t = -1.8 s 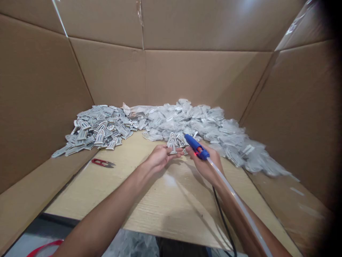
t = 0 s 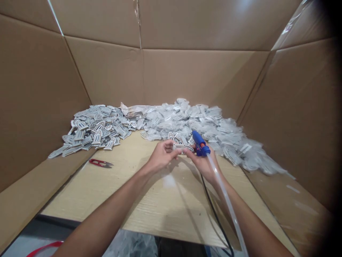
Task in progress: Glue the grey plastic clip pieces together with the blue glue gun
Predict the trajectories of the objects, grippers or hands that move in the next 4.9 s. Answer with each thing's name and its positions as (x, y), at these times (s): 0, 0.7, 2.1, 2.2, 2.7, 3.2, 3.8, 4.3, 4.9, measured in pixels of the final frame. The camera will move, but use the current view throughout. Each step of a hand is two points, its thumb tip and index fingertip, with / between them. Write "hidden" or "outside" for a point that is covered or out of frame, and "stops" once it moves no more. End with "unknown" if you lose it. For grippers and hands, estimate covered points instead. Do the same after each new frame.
blue glue gun: (200, 143) (191, 149) (188, 150) (188, 150) (188, 150) (189, 149) (184, 155) (197, 144) (201, 144)
grey plastic clip piece: (180, 146) (175, 143) (168, 146) (169, 146) (169, 145) (169, 143) (169, 144) (172, 147) (174, 149)
left hand: (186, 149)/(180, 150) (180, 144)/(177, 140) (175, 148)/(173, 140) (176, 148)/(174, 140) (179, 147)/(175, 139) (178, 146)/(175, 139) (175, 148)/(174, 139) (179, 147)/(174, 145) (184, 151)/(176, 149)
right hand: (183, 148)/(192, 146) (179, 150)/(185, 151) (180, 148)/(182, 158) (180, 149)/(182, 158) (179, 149)/(182, 158) (180, 149)/(185, 161) (175, 157)/(178, 160) (187, 144)/(188, 150) (192, 139)/(188, 153)

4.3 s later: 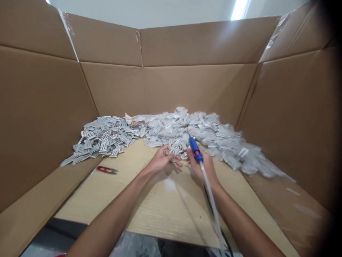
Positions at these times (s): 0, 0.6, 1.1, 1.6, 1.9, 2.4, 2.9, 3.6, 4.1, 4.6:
blue glue gun: (196, 150) (199, 149) (204, 148) (204, 147) (194, 151) (191, 153) (191, 154) (199, 149) stops
grey plastic clip piece: (172, 153) (174, 155) (175, 156) (172, 152) (168, 150) (171, 151) (171, 151) (180, 166) (180, 172) hidden
left hand: (179, 153)/(174, 151) (183, 156)/(176, 155) (182, 157)/(176, 156) (178, 155)/(176, 156) (171, 148)/(168, 150) (173, 150)/(171, 150) (175, 150)/(173, 151) (183, 165)/(180, 169) (183, 171)/(181, 176) unknown
right hand: (186, 150)/(187, 156) (190, 145)/(187, 158) (195, 142)/(191, 153) (197, 144)/(190, 151) (188, 150)/(185, 160) (184, 153)/(185, 161) (183, 154)/(185, 163) (195, 142)/(190, 154) (193, 143)/(189, 156) (191, 145)/(192, 156)

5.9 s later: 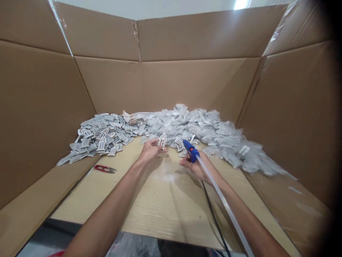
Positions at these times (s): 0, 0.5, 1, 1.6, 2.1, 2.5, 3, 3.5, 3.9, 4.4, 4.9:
blue glue gun: (191, 151) (200, 144) (203, 144) (195, 146) (193, 147) (193, 149) (188, 152) (188, 153) (187, 156) (198, 145) (199, 145)
grey plastic clip piece: (162, 141) (174, 149) (171, 150) (178, 155) (178, 152) (169, 150) (170, 149) (171, 149) (171, 152) (175, 155) (173, 156)
left hand: (166, 145)/(163, 141) (174, 155)/(177, 147) (180, 158)/(175, 145) (184, 162)/(187, 155) (184, 154)/(181, 152) (173, 145)/(174, 150) (176, 155)/(178, 149) (180, 153)/(178, 151) (179, 156)/(178, 152) (180, 156)/(182, 153) (182, 156)/(179, 156)
right hand: (179, 162)/(185, 161) (185, 150)/(191, 154) (187, 149)/(193, 152) (184, 151)/(189, 152) (184, 153)/(191, 152) (187, 149)/(184, 158) (181, 151)/(185, 165) (180, 154)/(186, 167) (179, 159)/(182, 164) (189, 144)/(187, 152) (191, 143)/(188, 155)

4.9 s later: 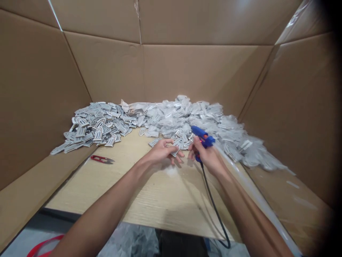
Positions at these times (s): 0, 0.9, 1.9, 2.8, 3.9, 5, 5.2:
blue glue gun: (203, 137) (194, 141) (190, 144) (195, 141) (200, 140) (192, 142) (194, 140)
grey plastic clip piece: (174, 148) (170, 143) (171, 145) (174, 147) (153, 136) hidden hidden
grey plastic clip piece: (153, 143) hidden hidden hidden hidden (169, 144) (178, 146)
left hand: (183, 149)/(180, 148) (172, 137)/(168, 141) (174, 140)/(169, 143) (177, 143)/(175, 148) (154, 140)/(153, 142) (172, 144)/(171, 148) (182, 148)/(182, 152)
right hand: (194, 135)/(190, 147) (190, 142)/(186, 153) (183, 146)/(190, 163) (185, 142)/(188, 147) (192, 135)/(191, 146) (184, 152)/(187, 151) (186, 148)/(188, 147)

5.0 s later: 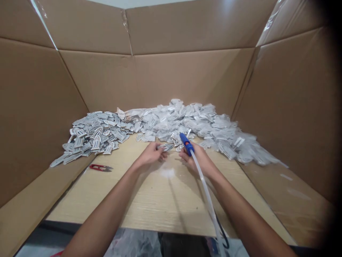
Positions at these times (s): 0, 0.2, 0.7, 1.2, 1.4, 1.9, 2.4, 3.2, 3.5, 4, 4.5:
blue glue gun: (186, 143) (189, 142) (186, 141) (189, 141) (190, 141) (187, 143) (183, 147) (184, 148) (184, 148) (179, 153) (199, 139)
grey plastic clip piece: (166, 147) (174, 149) (174, 150) (169, 147) (167, 146) (164, 145) (165, 144) (166, 143) (166, 143) (166, 144) (177, 156)
left hand: (168, 147)/(167, 151) (178, 150)/(178, 154) (182, 150)/(180, 152) (176, 148)/(173, 147) (172, 144)/(173, 145) (166, 140)/(168, 143) (171, 151)/(169, 143) (172, 151)/(170, 142) (172, 151)/(170, 142) (172, 150)/(170, 145) (182, 157)/(176, 156)
right hand: (180, 154)/(183, 153) (182, 150)/(184, 149) (181, 150)/(183, 148) (180, 144)/(184, 147) (181, 143)/(185, 148) (179, 144)/(182, 153) (176, 150)/(180, 157) (176, 151)/(180, 158) (176, 152)/(180, 159) (176, 157)/(177, 157) (191, 133)/(186, 142)

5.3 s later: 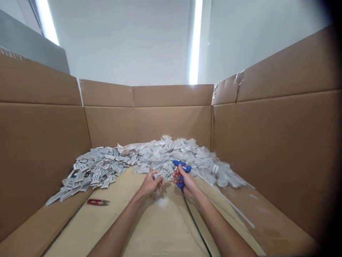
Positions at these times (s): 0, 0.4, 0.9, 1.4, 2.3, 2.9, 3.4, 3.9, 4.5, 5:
blue glue gun: (182, 168) (176, 169) (172, 172) (173, 172) (178, 169) (179, 170) (182, 167) (178, 171) (162, 190) (172, 175)
grey plastic clip piece: (159, 176) (153, 173) (157, 175) (158, 176) (164, 179) (167, 182) (168, 186) hidden hidden hidden
left hand: (166, 175)/(161, 176) (159, 171)/(155, 172) (160, 173)/(156, 175) (160, 174)/(158, 174) (164, 178)/(162, 182) (170, 182)/(167, 189) (171, 185)/(168, 191) unknown
right hand: (177, 164)/(177, 173) (173, 170)/(169, 177) (169, 172)/(169, 180) (169, 173)/(169, 179) (171, 169)/(171, 176) (172, 168)/(172, 177) (176, 164)/(176, 174) (171, 171)/(175, 181) (164, 206)/(165, 197) (171, 186)/(171, 183)

